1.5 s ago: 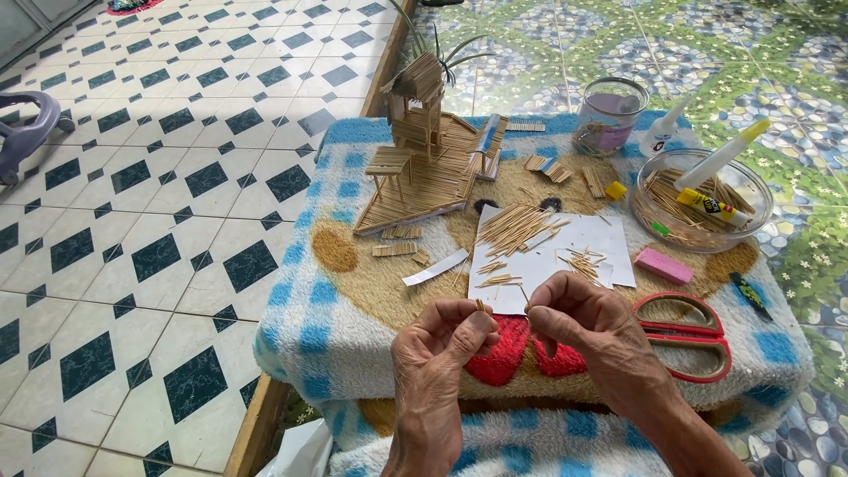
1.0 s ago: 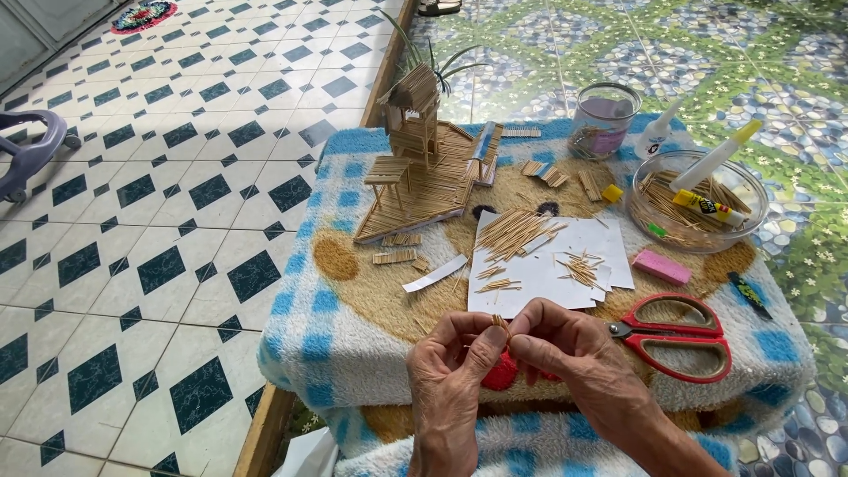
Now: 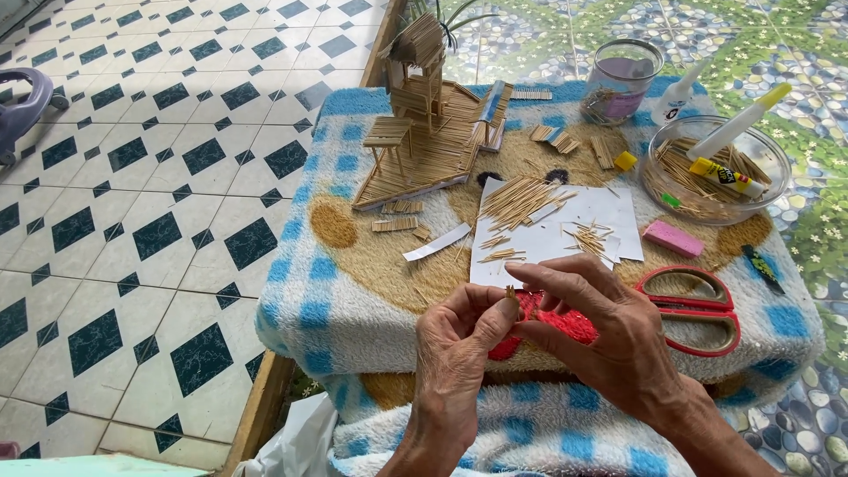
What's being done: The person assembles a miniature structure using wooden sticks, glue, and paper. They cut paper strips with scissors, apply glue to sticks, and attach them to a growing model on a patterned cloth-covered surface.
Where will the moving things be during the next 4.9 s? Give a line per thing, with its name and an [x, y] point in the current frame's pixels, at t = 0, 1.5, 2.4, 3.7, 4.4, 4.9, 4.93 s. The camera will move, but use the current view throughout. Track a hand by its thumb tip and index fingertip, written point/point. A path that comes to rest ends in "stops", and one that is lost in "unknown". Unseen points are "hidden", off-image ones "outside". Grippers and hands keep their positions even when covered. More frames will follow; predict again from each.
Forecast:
small bundle of short wooden sticks: [511, 295] [502, 296] [466, 277] [512, 301] [519, 305] stops
left hand: [514, 299]/[516, 304] [508, 303]/[504, 308] [472, 285]/[468, 284] [521, 309]/[517, 307] [525, 314]/[515, 313] stops
right hand: [518, 327]/[515, 272] [513, 333]/[510, 272] [526, 248]/[523, 249] [535, 326]/[527, 326] [533, 327]/[537, 330] stops

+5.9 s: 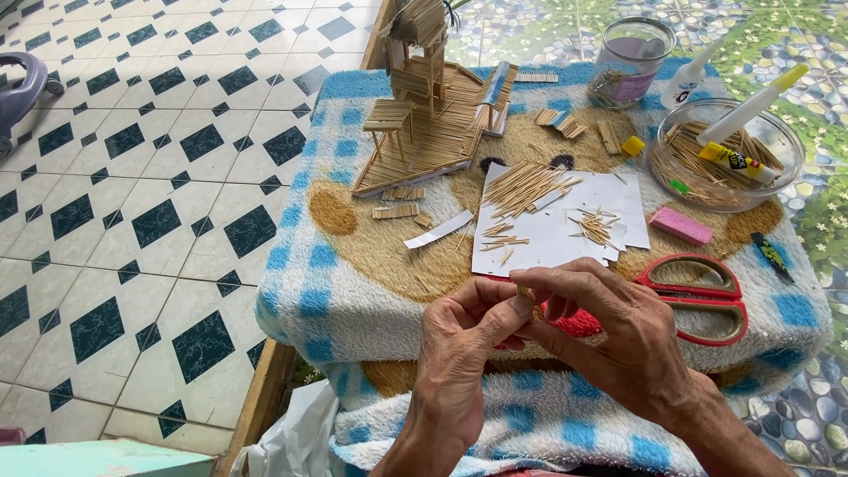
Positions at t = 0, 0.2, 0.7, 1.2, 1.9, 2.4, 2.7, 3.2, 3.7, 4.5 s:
small bundle of short wooden sticks: [527, 297] [528, 298] [537, 302] [541, 311] [542, 315] [534, 297] [527, 292] [522, 290] [523, 290] [471, 263]
left hand: [528, 296]/[526, 299] [529, 299]/[527, 301] [543, 309]/[535, 312] [544, 312]/[542, 315] [548, 321]/[550, 314] [540, 306]/[535, 308] [531, 299]/[531, 300] [525, 295]/[522, 297] [525, 296]/[523, 298] [481, 272]/[480, 271]
right hand: [524, 324]/[520, 277] [524, 325]/[520, 279] [552, 311]/[540, 289] [542, 308]/[551, 300] [539, 307]/[551, 303] [539, 314]/[531, 291] [516, 326]/[518, 274] [521, 311]/[512, 270] [538, 315]/[519, 269] [511, 252]/[511, 248]

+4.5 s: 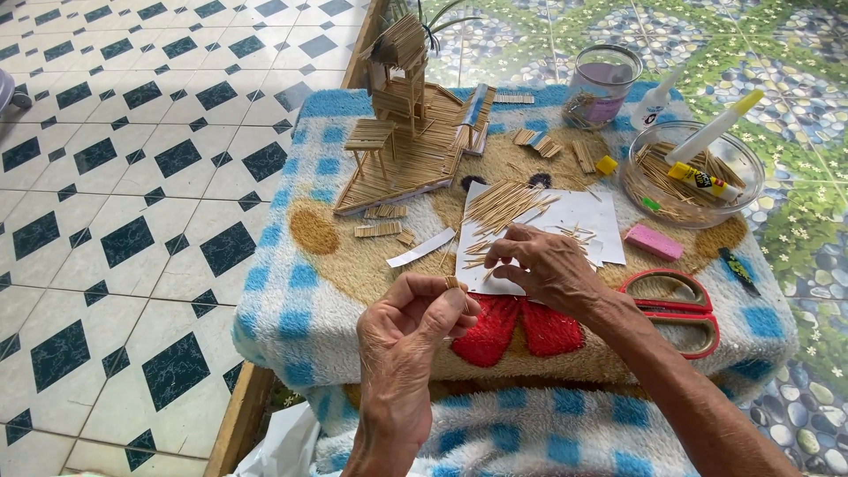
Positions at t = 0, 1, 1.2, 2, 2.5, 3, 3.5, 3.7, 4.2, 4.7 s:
small bundle of short wooden sticks: [453, 285] [450, 284] [450, 282] [445, 282] [448, 281] [473, 292] [483, 297] [483, 297] [493, 303] [493, 304]
short thin wooden stick: hidden hidden hidden hidden hidden [498, 283] [507, 294] [511, 291] [521, 315] [511, 318]
left hand: [463, 294]/[462, 293] [460, 292]/[459, 292] [460, 293]/[459, 293] [455, 292]/[455, 290] [458, 291]/[458, 290] [483, 301]/[479, 302] [488, 304]/[485, 307] [490, 304]/[486, 307] [501, 312]/[500, 313] [503, 313]/[501, 313]
right hand: [493, 270]/[492, 266] [490, 262]/[490, 262] [492, 258]/[494, 260] [499, 261]/[496, 259] [493, 255]/[494, 258] [508, 289]/[507, 281] [510, 301]/[493, 268] [514, 297]/[497, 282] [521, 308]/[521, 297] [524, 307]/[521, 303]

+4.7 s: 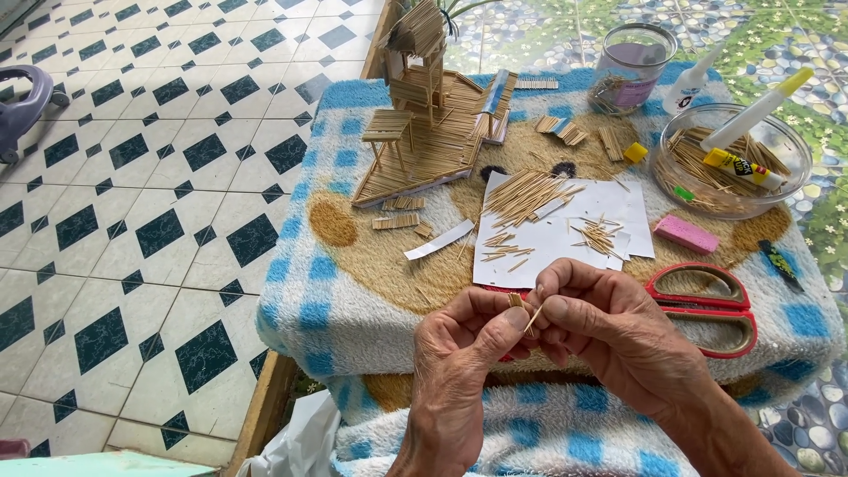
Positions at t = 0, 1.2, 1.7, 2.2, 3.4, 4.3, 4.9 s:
small bundle of short wooden sticks: [515, 302] [548, 326] [532, 318] [526, 319] [522, 316] [525, 315] [509, 305]
left hand: [525, 313]/[524, 312] [557, 339]/[553, 334] [540, 326]/[539, 329] [534, 324]/[530, 320] [531, 321]/[527, 319] [534, 323]/[533, 323] [518, 313]/[514, 314]
right hand: [548, 306]/[544, 301] [555, 332]/[564, 322] [552, 346]/[551, 310] [526, 353]/[519, 304] [522, 347]/[513, 295] [537, 352]/[533, 299] [526, 338]/[530, 307]

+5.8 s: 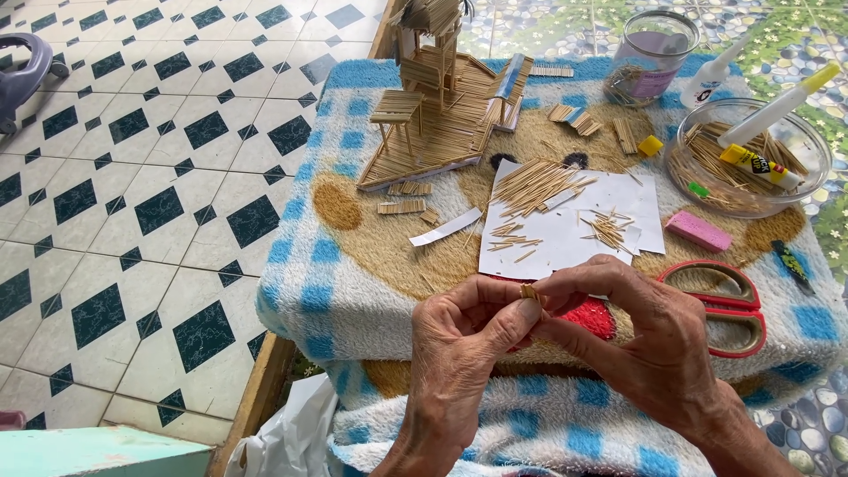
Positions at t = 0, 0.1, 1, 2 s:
right hand: [538, 329]/[545, 294] [539, 327]/[546, 293] [541, 334]/[546, 279] [727, 313]/[715, 283]

